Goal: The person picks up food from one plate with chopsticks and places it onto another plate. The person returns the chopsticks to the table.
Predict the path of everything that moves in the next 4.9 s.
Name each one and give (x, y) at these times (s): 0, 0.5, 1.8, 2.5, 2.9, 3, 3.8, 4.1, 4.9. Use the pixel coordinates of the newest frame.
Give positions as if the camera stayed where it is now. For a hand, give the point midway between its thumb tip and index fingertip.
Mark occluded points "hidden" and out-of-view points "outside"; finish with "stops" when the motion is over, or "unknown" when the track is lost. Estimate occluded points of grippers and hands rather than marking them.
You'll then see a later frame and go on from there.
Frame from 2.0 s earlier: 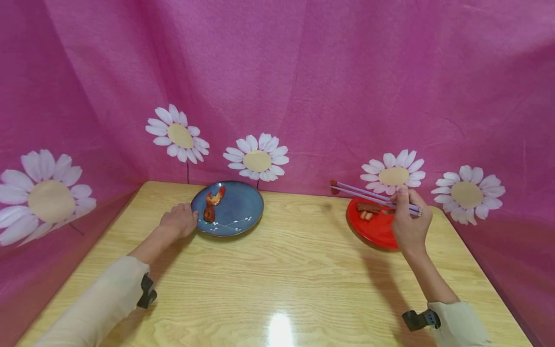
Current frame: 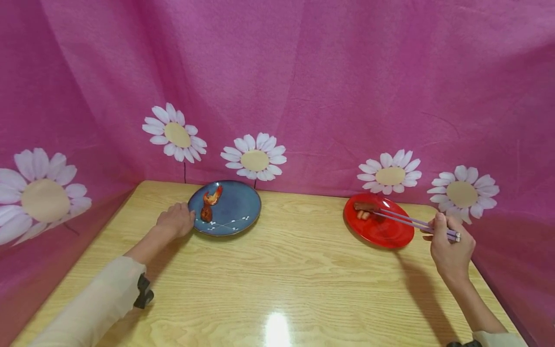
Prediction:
purple chopsticks: (416, 224) (415, 227) (389, 216) (346, 207) (325, 205) (320, 204) (291, 201) (281, 200) (254, 201)
right hand: (431, 216) (427, 220) (402, 212) (360, 202) (340, 198) (336, 196) (309, 190) (300, 189) (276, 189)

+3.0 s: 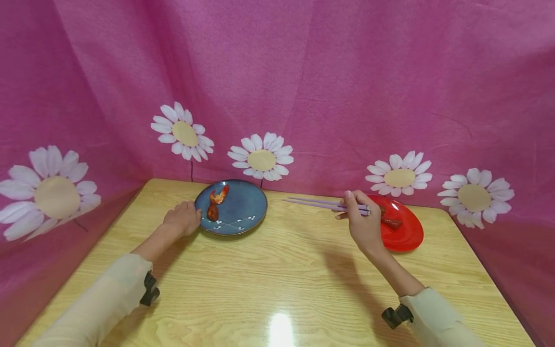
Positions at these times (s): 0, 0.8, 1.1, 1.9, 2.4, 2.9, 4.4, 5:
purple chopsticks: (327, 205) (298, 201) (288, 200) (260, 201) (252, 200) (246, 199) (251, 197) (268, 195)
brown chicken wing: (212, 212) (212, 212) (212, 212) (212, 212) (212, 212) (212, 212) (216, 207) (228, 198)
right hand: (343, 197) (316, 191) (307, 190) (283, 189) (273, 187) (266, 186) (278, 186) (295, 185)

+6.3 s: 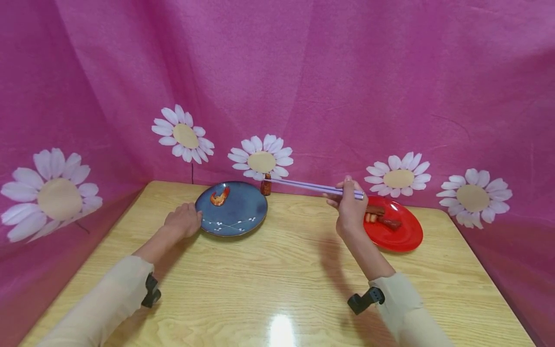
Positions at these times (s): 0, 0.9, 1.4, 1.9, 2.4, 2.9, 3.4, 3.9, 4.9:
purple chopsticks: (314, 187) (353, 191) (370, 192) (390, 199) (408, 209) (424, 224) (431, 232) (438, 237) (445, 238)
brown chicken wing: (266, 186) (301, 184) (315, 185) (334, 189) (350, 197) (366, 210) (372, 218) (376, 222) (386, 225)
right hand: (344, 181) (381, 185) (401, 188) (421, 195) (436, 205) (452, 219) (459, 226) (466, 231) (475, 232)

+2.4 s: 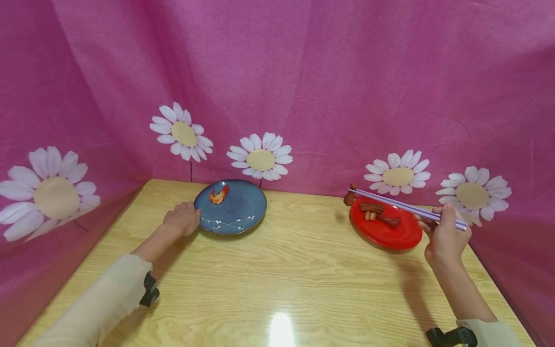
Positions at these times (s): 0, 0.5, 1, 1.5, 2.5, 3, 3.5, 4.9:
purple chopsticks: (408, 207) (423, 222) (430, 230) (437, 235) (445, 236) (432, 232) (424, 233) (409, 218)
brown chicken wing: (349, 196) (366, 209) (371, 216) (376, 220) (385, 223) (383, 223) stops
right hand: (436, 203) (451, 217) (458, 224) (466, 229) (474, 230) (459, 225) (451, 226) (432, 210)

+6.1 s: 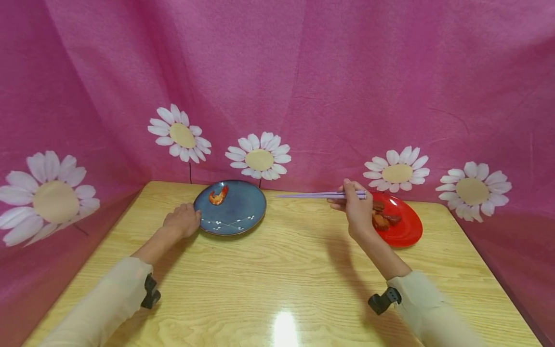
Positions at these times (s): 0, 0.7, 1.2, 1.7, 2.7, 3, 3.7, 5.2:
purple chopsticks: (322, 196) (292, 190) (272, 191) (259, 192) (252, 193) (249, 192) (238, 189) (239, 191)
right hand: (343, 185) (314, 180) (295, 180) (281, 182) (271, 183) (267, 181) (250, 180) (254, 182)

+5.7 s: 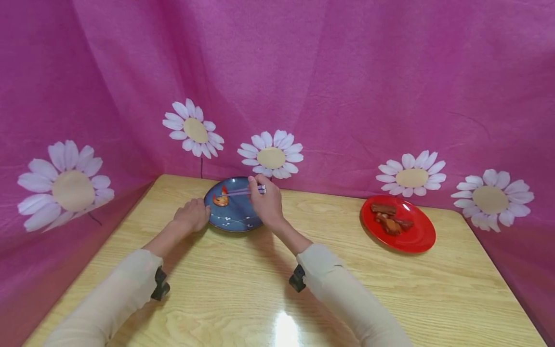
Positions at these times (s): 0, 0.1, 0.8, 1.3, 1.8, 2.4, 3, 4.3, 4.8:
purple chopsticks: (244, 191) (243, 191) (258, 187) (261, 189) (256, 189) (245, 186) (253, 186) stops
orange shrimp with red tail: (221, 199) (222, 198) (228, 191) (230, 196) (231, 196) (229, 192) (232, 193) stops
right hand: (255, 183) (254, 183) (273, 178) (275, 179) (268, 179) (253, 179) (265, 177) (254, 179) (260, 177)

